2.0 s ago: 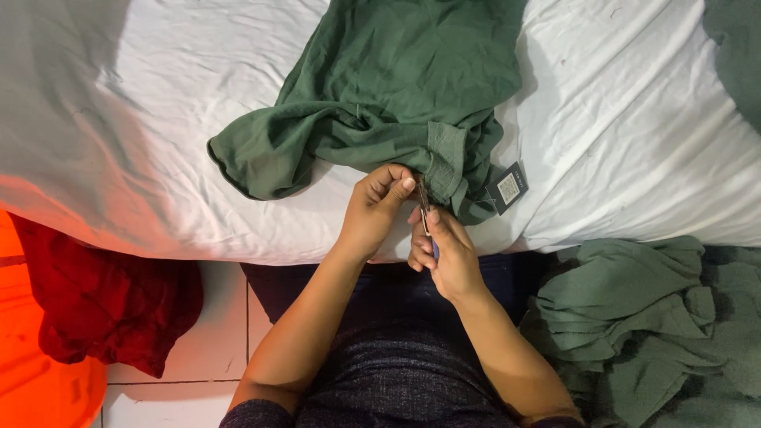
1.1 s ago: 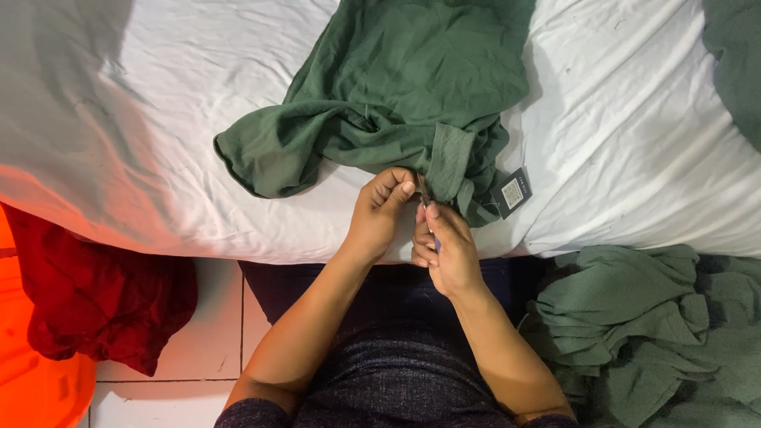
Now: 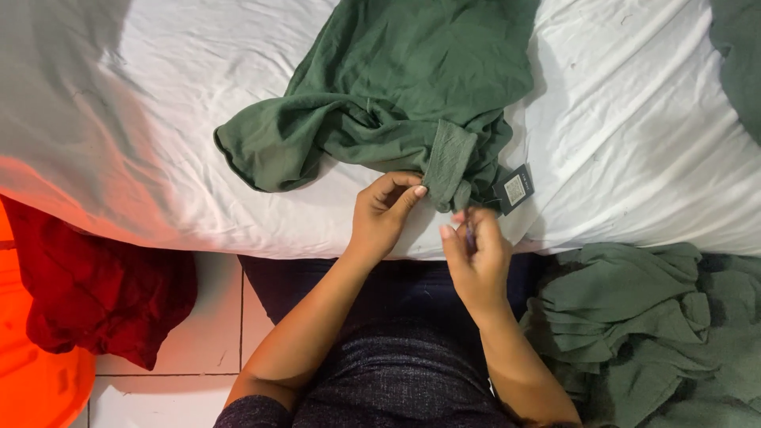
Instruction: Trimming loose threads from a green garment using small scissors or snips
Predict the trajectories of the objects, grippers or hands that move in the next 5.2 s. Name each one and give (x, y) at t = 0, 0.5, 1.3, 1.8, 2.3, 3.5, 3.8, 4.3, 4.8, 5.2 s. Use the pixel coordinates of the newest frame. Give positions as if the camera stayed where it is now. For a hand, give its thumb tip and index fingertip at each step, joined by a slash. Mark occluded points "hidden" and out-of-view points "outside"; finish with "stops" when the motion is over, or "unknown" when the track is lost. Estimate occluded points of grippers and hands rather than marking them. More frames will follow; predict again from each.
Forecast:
purple-handled thread snips: (468, 228) (488, 180) (456, 232) (445, 216) (445, 210) (445, 214) (443, 213) (454, 237) (446, 223) (441, 207)
left hand: (422, 188)/(421, 181) (437, 193)/(436, 195) (440, 180)/(442, 185) (439, 184)/(439, 189) (433, 185)/(436, 193) (431, 187)/(435, 196) stops
right hand: (446, 228)/(456, 221) (462, 183)/(478, 204) (458, 234)/(433, 236) (451, 214)/(427, 225) (452, 202)/(432, 220) (455, 200)/(435, 227) (452, 197)/(435, 225) (463, 227)/(438, 248) (453, 213)/(433, 239) (446, 196)/(433, 225)

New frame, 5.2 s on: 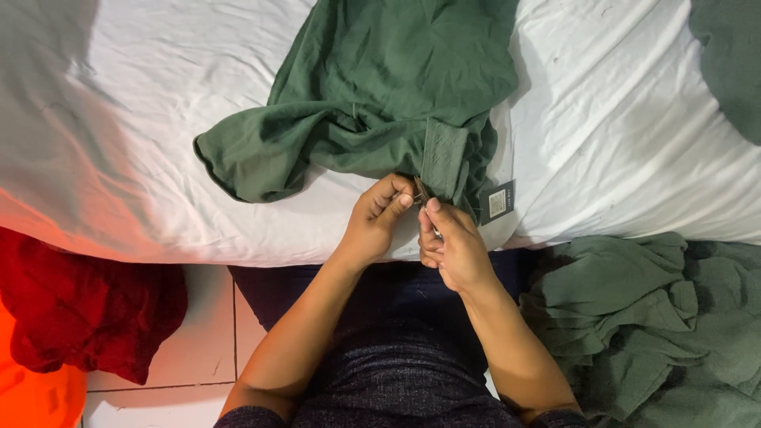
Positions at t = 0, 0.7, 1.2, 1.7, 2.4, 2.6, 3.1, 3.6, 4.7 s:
purple-handled thread snips: (429, 210) (432, 216) (426, 212) (431, 215) (444, 205) (444, 199) (436, 200) stops
left hand: (414, 193)/(417, 202) (406, 192)/(408, 198) (413, 192)/(414, 200) (407, 186)/(409, 192) (426, 181)/(425, 189) (435, 179)/(435, 190) stops
right hand: (433, 199)/(422, 228) (440, 203)/(423, 233) (430, 199)/(420, 232) (442, 202)/(420, 230) (459, 190)/(427, 214) (462, 178)/(430, 211) (449, 181)/(424, 213) (447, 187)/(425, 216) (439, 184)/(423, 213)

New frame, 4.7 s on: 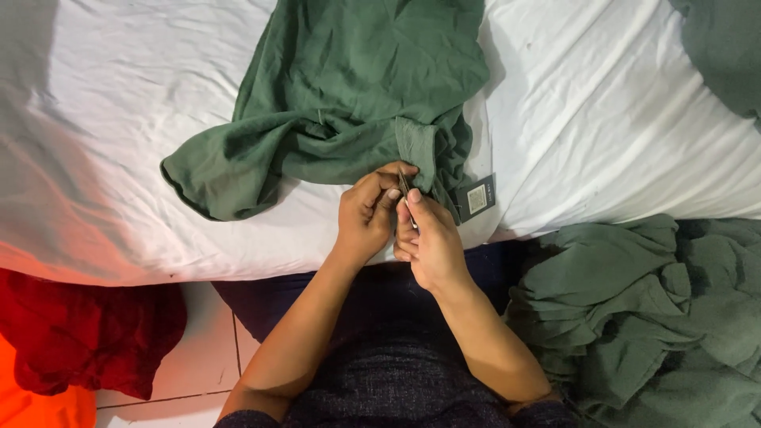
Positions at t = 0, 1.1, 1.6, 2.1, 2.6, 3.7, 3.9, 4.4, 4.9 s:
purple-handled thread snips: (409, 203) (454, 172) (462, 167) (409, 222) (404, 205) (401, 213) (402, 212) (395, 204) (400, 214)
left hand: (400, 184)/(403, 197) (398, 198)/(381, 174) (397, 195)/(400, 195) (391, 185)/(395, 190) (390, 186)/(393, 193) (380, 192)/(376, 203) (380, 192)/(379, 197) (379, 195)/(376, 200) (370, 200)/(368, 206)
right hand: (412, 188)/(399, 218) (426, 171)/(435, 175) (428, 168)/(437, 172) (422, 221)/(395, 232) (416, 195)/(391, 213) (407, 197)/(392, 225) (409, 195)/(392, 222) (400, 190)/(389, 220) (404, 196)/(391, 224)

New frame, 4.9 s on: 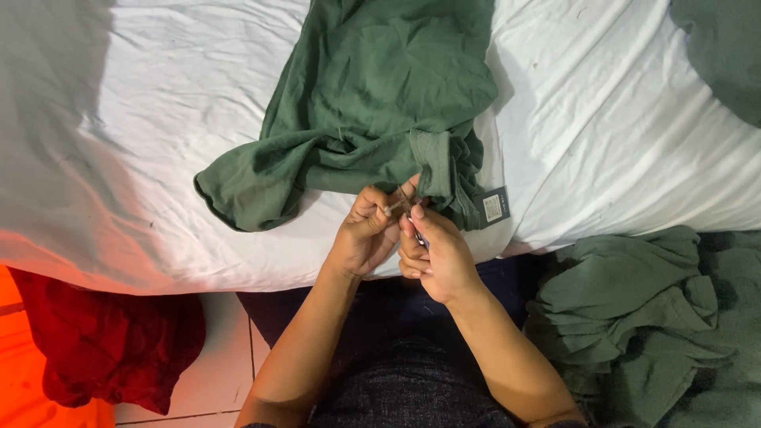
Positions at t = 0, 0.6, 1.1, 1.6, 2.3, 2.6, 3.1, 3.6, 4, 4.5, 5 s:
purple-handled thread snips: (414, 222) (469, 212) (474, 181) (477, 176) (474, 204) (420, 230) (413, 216) (452, 225) (460, 194) (475, 175) (479, 174)
left hand: (385, 208)/(384, 214) (387, 227)/(390, 237) (404, 295)/(393, 287) (411, 220)/(389, 194) (396, 190)/(400, 195) (397, 193)/(399, 197) (398, 201)/(399, 209) (394, 218)/(395, 225) (425, 307)/(410, 304) (432, 219)/(414, 200) (429, 218)/(417, 217)
right hand: (417, 205)/(406, 232) (438, 214)/(456, 196) (446, 181)/(445, 189) (446, 180)/(446, 192) (484, 201)/(455, 205) (431, 228)/(407, 242) (418, 211)/(403, 231) (459, 219)/(438, 216) (439, 189)/(452, 186) (453, 182)/(456, 180) (453, 180)/(460, 178)

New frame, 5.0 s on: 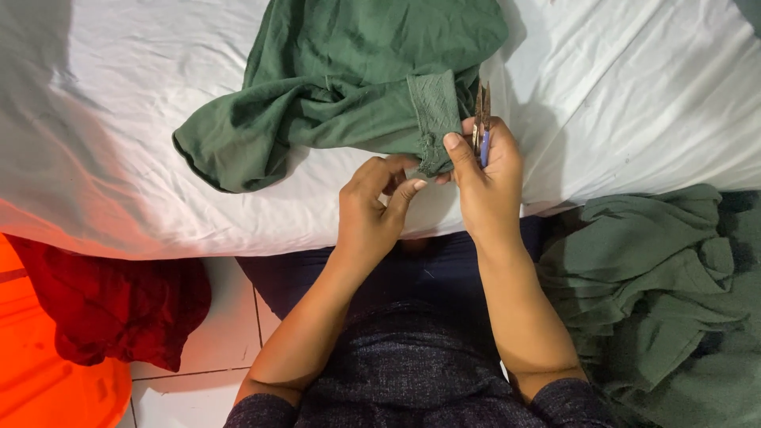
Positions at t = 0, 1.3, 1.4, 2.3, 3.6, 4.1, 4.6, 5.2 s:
purple-handled thread snips: (482, 127) (422, 202) (422, 199) (471, 189) (483, 106) (486, 107) (451, 188) (434, 182)
left hand: (425, 177)/(412, 175) (390, 182)/(395, 193) (391, 184)/(397, 194) (398, 230)/(403, 238) (410, 198)/(398, 184) (418, 158)/(416, 162) (411, 146)/(417, 150) (408, 148)/(411, 155)
right hand: (453, 134)/(460, 133) (428, 196)/(403, 212) (429, 191)/(405, 208) (480, 188)/(452, 189) (449, 113)/(458, 115) (447, 113)/(460, 118) (454, 188)/(432, 195) (425, 184)/(424, 181)

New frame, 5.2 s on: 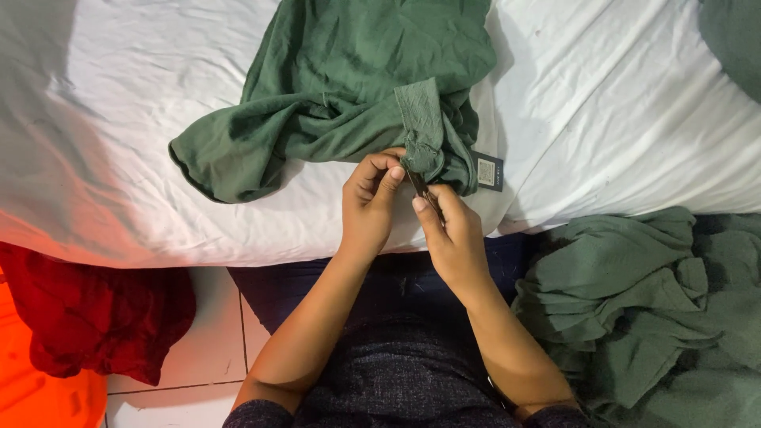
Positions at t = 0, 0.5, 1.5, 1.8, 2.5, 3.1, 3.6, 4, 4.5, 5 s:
purple-handled thread snips: (426, 197) (423, 198) (406, 197) (406, 199) (408, 207) (471, 206) (455, 192) (445, 189) (454, 181) (446, 191)
left hand: (401, 164)/(404, 171) (397, 171)/(400, 179) (388, 182)/(389, 192) (386, 183)/(390, 192) (384, 189)/(386, 202) (419, 276)/(403, 264) (398, 166)/(409, 175) (386, 171)/(390, 176) (385, 176)/(381, 164) (386, 181)/(394, 186)
right hand: (417, 199)/(416, 196) (422, 199)/(410, 206) (406, 199)/(399, 215) (406, 196)/(397, 210) (408, 197)/(394, 220) (444, 194)/(452, 190) (435, 174)/(439, 179) (413, 182)/(431, 177) (427, 183)/(431, 177) (422, 188)/(426, 184)

